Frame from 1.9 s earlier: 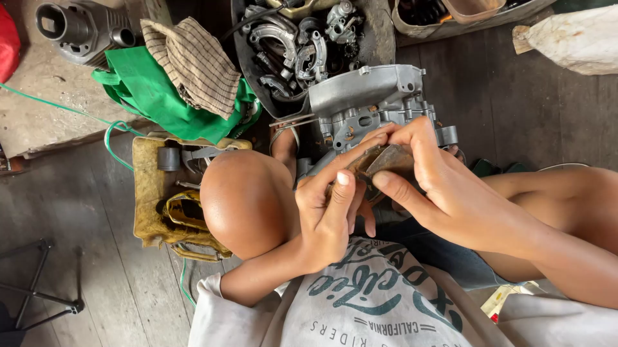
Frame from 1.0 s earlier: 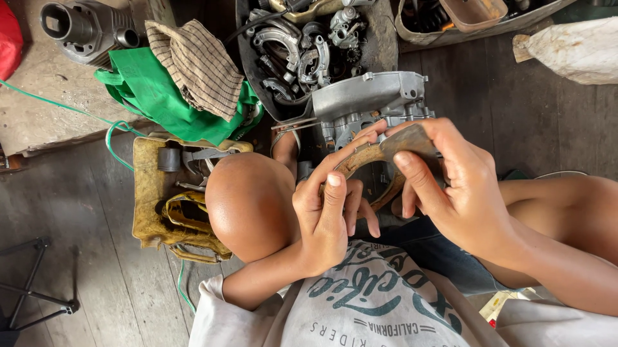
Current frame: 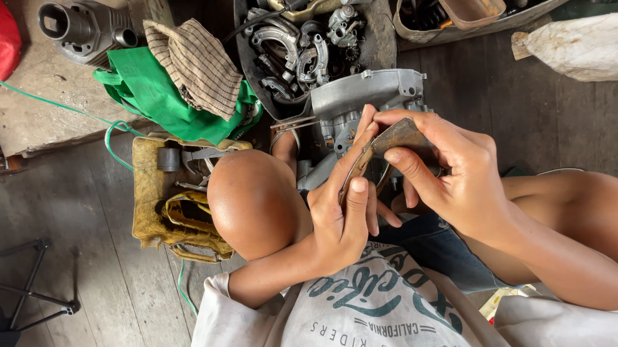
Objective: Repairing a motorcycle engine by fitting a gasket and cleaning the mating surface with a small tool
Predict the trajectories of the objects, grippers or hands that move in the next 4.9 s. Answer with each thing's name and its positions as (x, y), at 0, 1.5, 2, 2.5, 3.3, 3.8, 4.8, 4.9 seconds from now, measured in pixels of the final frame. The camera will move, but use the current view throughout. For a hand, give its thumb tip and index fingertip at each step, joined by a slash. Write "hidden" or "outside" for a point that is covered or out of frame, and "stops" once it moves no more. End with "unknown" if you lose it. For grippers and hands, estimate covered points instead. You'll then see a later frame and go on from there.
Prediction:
metal scraper with wide blade: (408, 142) (393, 156) (405, 151) (394, 160) (404, 154) (408, 151) (390, 153) (397, 154)
left hand: (358, 178)/(369, 129) (365, 175)/(374, 140) (354, 176)/(379, 138) (366, 178)/(376, 141) (350, 174)/(381, 139) (347, 170)/(378, 135) (353, 171)/(375, 133) (355, 173)/(377, 134)
right hand: (392, 153)/(383, 125) (381, 163)/(373, 130) (390, 160)/(388, 119) (382, 170)/(378, 130) (391, 164)/(382, 124) (395, 159)/(389, 122) (381, 164)/(376, 116) (382, 165)/(379, 118)

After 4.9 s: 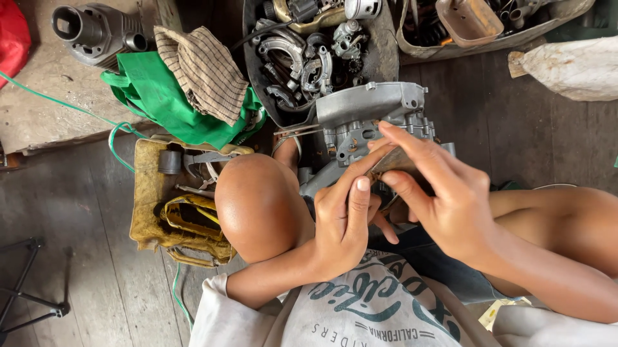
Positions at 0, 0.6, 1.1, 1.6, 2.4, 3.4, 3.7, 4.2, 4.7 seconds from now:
metal scraper with wide blade: (403, 164) (402, 156) (403, 157) (392, 161) (418, 157) (429, 159) (420, 168) (434, 162) (428, 160)
left hand: (362, 181)/(384, 145) (360, 177)/(383, 142) (361, 176)/(386, 141) (360, 177)/(381, 145) (350, 176)/(382, 145) (376, 179)/(382, 149) (378, 179)/(390, 153) (366, 177)/(383, 151) (382, 177)/(392, 151)
right hand: (388, 174)/(387, 129) (394, 164)/(395, 124) (395, 166)/(394, 127) (383, 170)/(381, 129) (409, 168)/(403, 126) (408, 166)/(409, 146) (399, 178)/(397, 159) (415, 171)/(410, 154) (406, 166)/(406, 147)

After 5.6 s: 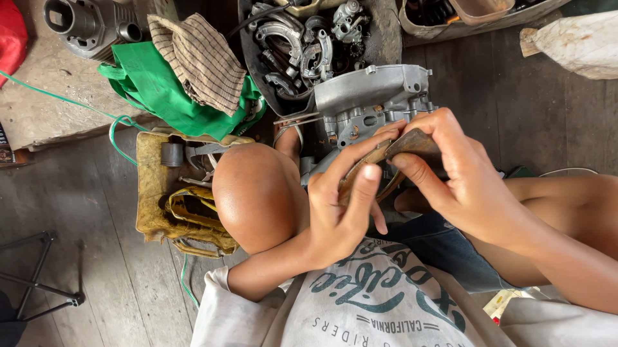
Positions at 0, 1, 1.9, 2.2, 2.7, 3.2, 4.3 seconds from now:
brown ring-shaped clutch plate: (372, 169) (380, 168) (377, 172) (375, 169) (390, 185) (392, 183) (389, 155)
metal scraper with wide blade: (418, 148) (415, 149) (394, 157) (405, 162) (486, 189) (474, 179) (447, 135)
left hand: (371, 168)/(390, 134) (365, 168)/(390, 135) (365, 173)/(386, 134) (362, 168)/(393, 136) (341, 152)/(397, 138) (350, 147)/(404, 134) (369, 151)/(379, 156)
right hand: (400, 159)/(405, 141) (398, 163)/(404, 143) (384, 169)/(393, 146) (388, 180)/(408, 154) (468, 176)/(415, 160) (456, 170)/(422, 167) (432, 147)/(419, 130)

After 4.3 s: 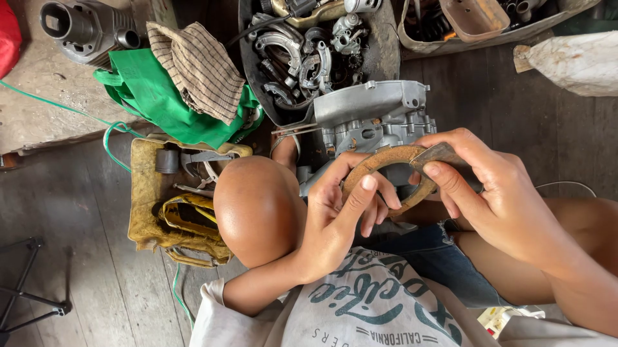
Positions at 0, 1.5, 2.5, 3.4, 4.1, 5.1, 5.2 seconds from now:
brown ring-shaped clutch plate: (389, 181) (386, 191) (380, 194) (379, 190) (334, 187) (381, 185) (382, 185)
metal scraper with wide blade: (445, 160) (426, 176) (422, 179) (434, 186) (436, 179) (423, 173) (425, 172)
left hand: (370, 177)/(379, 181) (381, 193)/(403, 167) (387, 199)/(400, 172) (376, 196)/(389, 166) (305, 169)/(334, 151) (365, 165)/(393, 163) (364, 167)/(393, 156)
right hand: (431, 171)/(418, 153) (410, 189)/(407, 186) (405, 186)/(420, 182) (405, 198)/(445, 197) (453, 189)/(456, 187) (428, 192)/(424, 147) (427, 193)/(423, 148)

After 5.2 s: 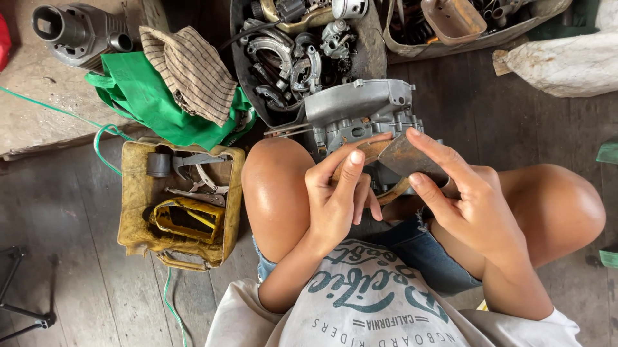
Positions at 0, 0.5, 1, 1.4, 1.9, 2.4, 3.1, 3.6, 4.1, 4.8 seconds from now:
brown ring-shaped clutch plate: (375, 171) (370, 167) (365, 169) (361, 168) (362, 165) (365, 166) (365, 167) (365, 166) (372, 161) (371, 165)
left hand: (357, 153)/(384, 145) (353, 155)/(379, 133) (350, 161)/(373, 132) (348, 157)/(374, 129) (348, 153)/(372, 125) (344, 154)/(370, 126) (345, 159)/(371, 130) (347, 156)/(369, 129) (366, 150)/(387, 126) (369, 155)/(390, 131)
right hand: (417, 181)/(413, 138) (417, 177)/(421, 127) (411, 180)/(410, 155) (412, 178)/(409, 153) (411, 173)/(405, 151) (412, 173)/(404, 148) (410, 176)/(404, 144) (408, 176)/(404, 155) (423, 175)/(428, 172) (424, 172)/(420, 162)

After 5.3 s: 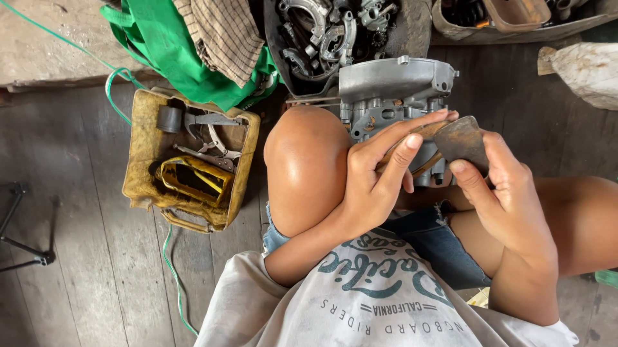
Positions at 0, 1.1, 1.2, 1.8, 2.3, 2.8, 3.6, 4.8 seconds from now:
brown ring-shaped clutch plate: (415, 152) (415, 148) (416, 149) (398, 154) (401, 179) (406, 168) (398, 167) (371, 188)
metal scraper with wide blade: (463, 145) (451, 148) (448, 146) (429, 151) (420, 168) (445, 154) (446, 148) (411, 172)
left hand: (415, 137)/(441, 113) (407, 134)/(433, 111) (409, 134)/(433, 115) (402, 142)/(418, 125) (406, 157)/(413, 171) (408, 151)/(425, 132) (403, 149)/(421, 136) (390, 173)/(397, 172)
right hand: (457, 163)/(453, 143) (449, 168)/(455, 112) (448, 167)/(452, 113) (430, 171)/(423, 124) (419, 188)/(407, 142) (448, 174)/(444, 124) (448, 170)/(445, 120) (417, 184)/(396, 151)

